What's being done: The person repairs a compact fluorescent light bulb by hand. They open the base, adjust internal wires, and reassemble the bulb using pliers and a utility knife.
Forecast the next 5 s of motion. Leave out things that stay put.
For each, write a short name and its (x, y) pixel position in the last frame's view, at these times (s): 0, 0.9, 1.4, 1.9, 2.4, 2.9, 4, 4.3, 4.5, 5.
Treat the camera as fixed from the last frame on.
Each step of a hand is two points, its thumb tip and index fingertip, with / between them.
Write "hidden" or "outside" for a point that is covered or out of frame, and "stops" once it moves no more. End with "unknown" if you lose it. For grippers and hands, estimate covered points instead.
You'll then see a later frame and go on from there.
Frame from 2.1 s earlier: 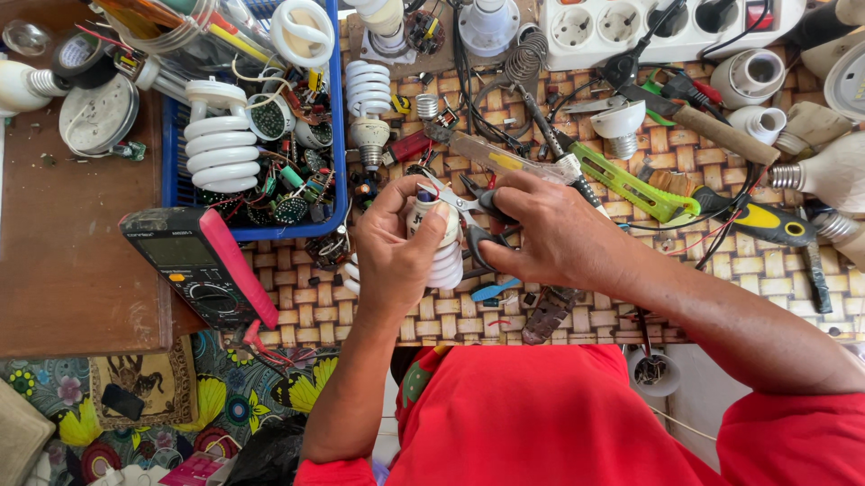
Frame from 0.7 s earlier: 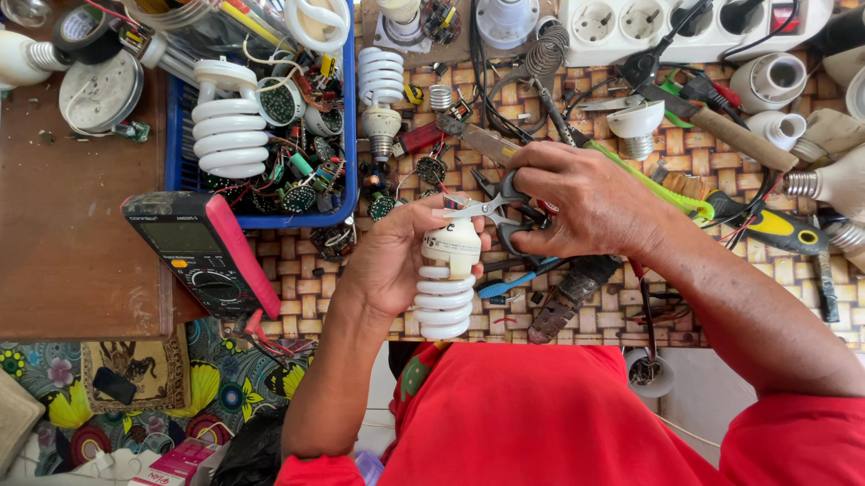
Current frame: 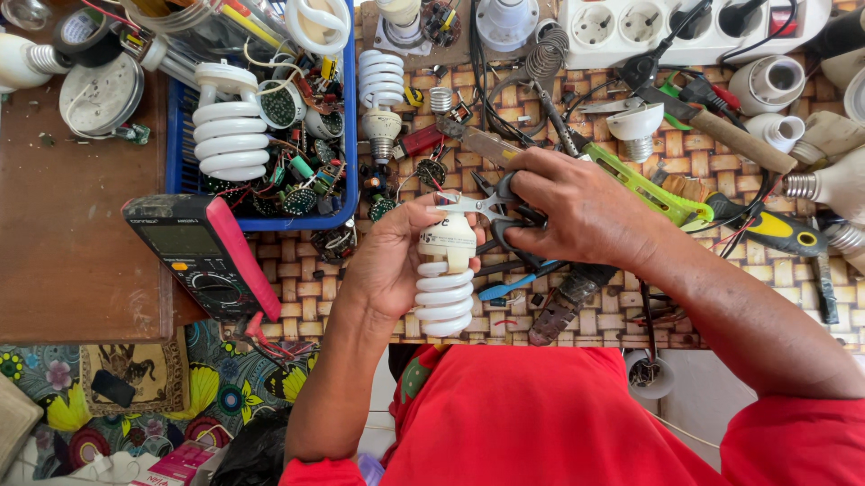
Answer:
white spiral fluorescent bulb with handwriting and exposed wires: (446, 270) (451, 269) (452, 263) (429, 258) (442, 255) (436, 242) (433, 237) (435, 238) (442, 243) (434, 273)
scissors with dark gray handles: (492, 208) (489, 209) (483, 206) (489, 216) (487, 230) stops
translucent utility knife with yellow slider: (500, 149) (500, 149) (500, 149) (500, 149) (507, 155) (492, 150) (457, 200) (459, 198) (459, 197) (469, 210)
left hand: (447, 215)/(464, 198) (454, 214)/(467, 200) (449, 217)/(460, 196) (412, 215)/(416, 202) (427, 213)/(431, 202) (418, 202)/(419, 189) (411, 196)/(410, 181) (411, 196)/(410, 182) (420, 202)/(418, 184) (419, 217)/(436, 202)
right hand: (500, 229)/(524, 205) (504, 240)/(521, 202) (499, 242)/(510, 203) (498, 245)/(526, 219) (508, 170)/(512, 150) (516, 183)/(492, 135) (493, 211)/(460, 181) (490, 210)/(459, 178) (489, 209)/(458, 180) (498, 206)/(465, 187)

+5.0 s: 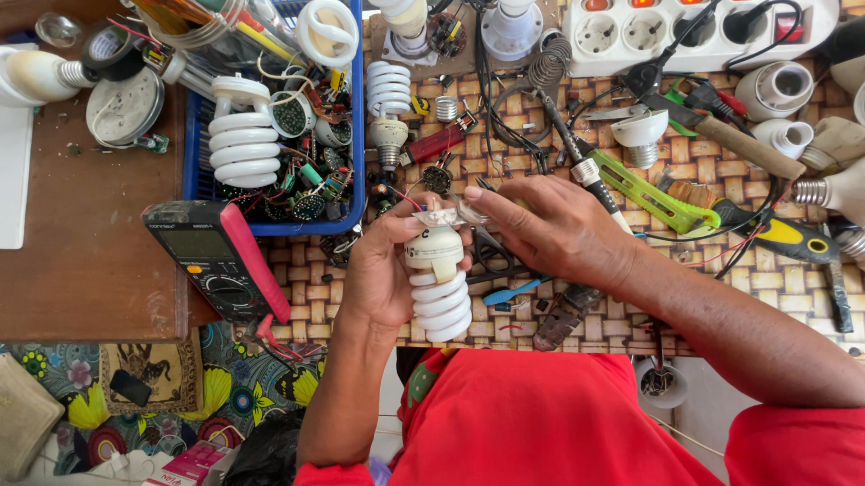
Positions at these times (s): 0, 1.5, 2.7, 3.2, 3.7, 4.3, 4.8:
white spiral fluorescent bulb with handwriting and exposed wires: (438, 277) (440, 285) (457, 269) (478, 269) (485, 269) (462, 265) (476, 293)
translucent utility knife with yellow slider: (469, 215) (484, 221) (538, 187) (523, 248) (526, 246) (609, 159) (532, 220)
left hand: (423, 222)/(439, 207) (432, 241)/(454, 216) (457, 236)/(459, 221) (487, 238)/(487, 225) (497, 239)/(495, 231) (473, 248)/(477, 234) (465, 257)/(470, 240)
right hand: (500, 211)/(468, 193) (497, 218)/(467, 193) (496, 225)/(509, 204) (514, 227)/(497, 225) (515, 221)/(514, 224) (544, 167)/(568, 212) (506, 203)/(505, 193)

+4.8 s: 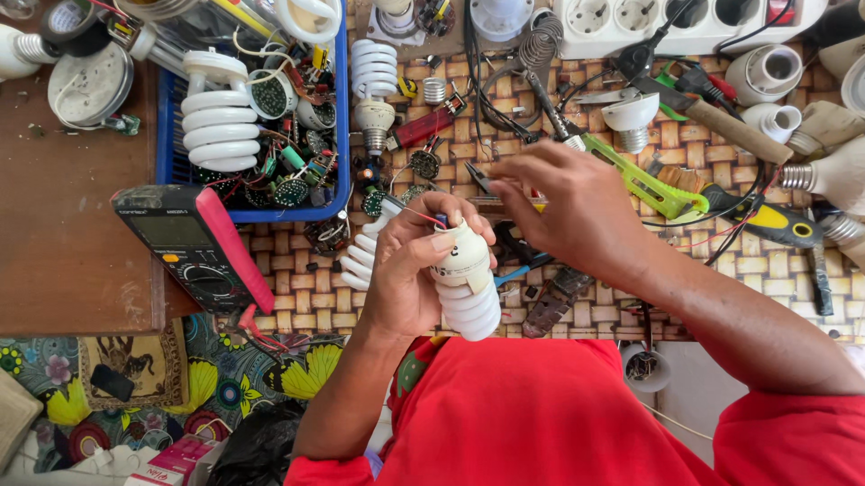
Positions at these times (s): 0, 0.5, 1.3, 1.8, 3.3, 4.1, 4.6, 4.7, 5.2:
white spiral fluorescent bulb with handwriting and exposed wires: (464, 279) (472, 280) (474, 273) (475, 273) (479, 213) (487, 236) (452, 222) (451, 223) (451, 230)
left hand: (451, 243)/(457, 225) (467, 243)/(472, 225) (477, 244)/(476, 229) (482, 247)/(480, 231) (462, 167)/(477, 147) (515, 226)/(502, 209) (487, 201)/(486, 199) stops
right hand: (494, 188)/(493, 178) (488, 216)/(487, 221) (490, 224)/(498, 228) (500, 234)/(502, 237) (472, 237)/(465, 183) (494, 198)/(492, 186) (499, 176)/(504, 175) (499, 173)/(503, 175) (508, 162)/(504, 187)

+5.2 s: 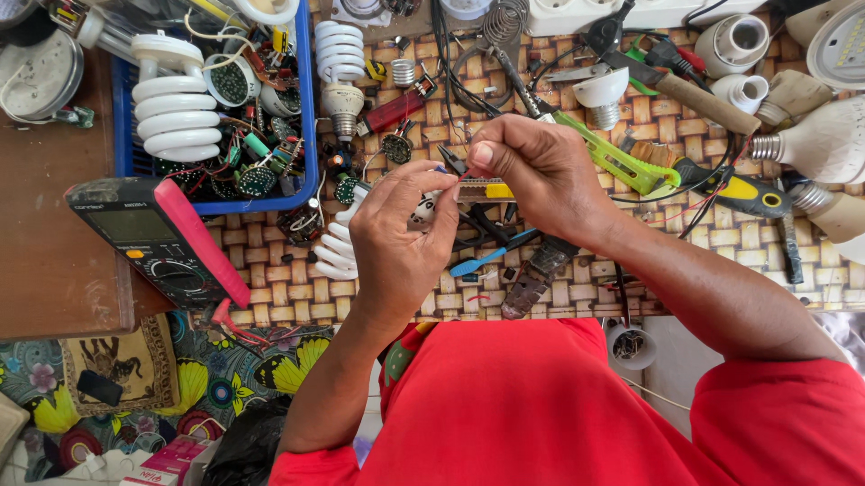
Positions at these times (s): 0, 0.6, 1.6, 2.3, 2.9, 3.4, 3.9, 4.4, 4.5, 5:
white spiral fluorescent bulb with handwriting and exposed wires: (419, 212) (377, 210) (359, 215) (353, 203) (386, 206) (390, 204) (393, 200) (391, 231) (391, 231) (397, 237)
scissors with dark gray handles: (476, 221) (476, 221) (443, 165) (438, 166) (436, 181) (452, 181) (455, 183) (462, 191) (463, 191) (472, 200)
translucent utility knife with yellow slider: (487, 190) (483, 188) (453, 132) stops
left hand: (452, 184)/(454, 182) (404, 182)/(405, 179) (385, 181)/(385, 180) (373, 161)/(373, 162) (405, 168)/(404, 169) (424, 171)/(424, 171) (427, 185)/(428, 179) (440, 203)/(450, 193) (442, 202)/(453, 192) (450, 221)/(459, 206)
right hand: (474, 140)/(472, 167) (491, 204)/(493, 173) (483, 174)/(484, 169) (456, 223)/(471, 169) (447, 225)/(472, 194) (450, 223)/(476, 187) (457, 224)/(481, 174) (469, 223)/(485, 171) (473, 220)/(488, 171) (483, 215)/(494, 169)

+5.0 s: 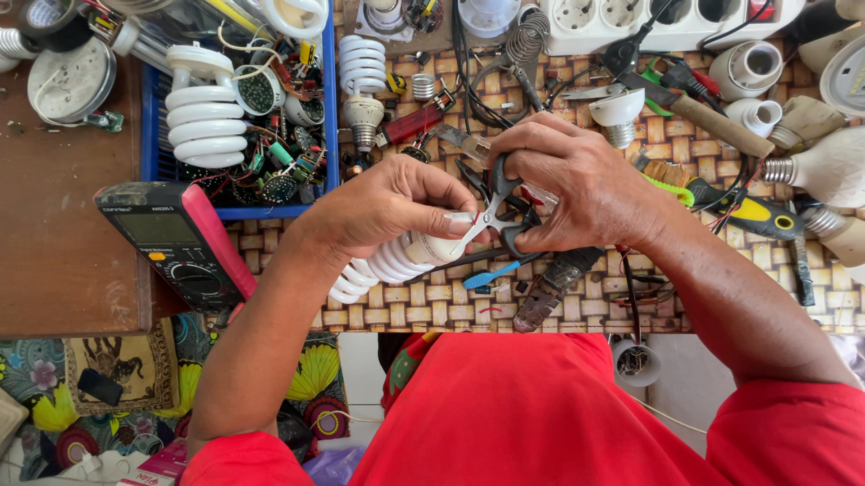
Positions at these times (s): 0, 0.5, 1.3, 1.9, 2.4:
white spiral fluorescent bulb with handwriting and exposed wires: (419, 248) (368, 221) (436, 197) (438, 210) hidden
scissors with dark gray handles: (493, 215) (490, 190) (480, 237) stops
left hand: (472, 235)/(481, 221) (411, 188)/(411, 174) (470, 196)/(468, 199) (465, 195)/(470, 197) (466, 187)/(466, 193)
right hand: (502, 230)/(515, 185) (502, 231)/(523, 186) (484, 198)/(475, 184) (514, 182)/(487, 177) (500, 175)/(488, 170)

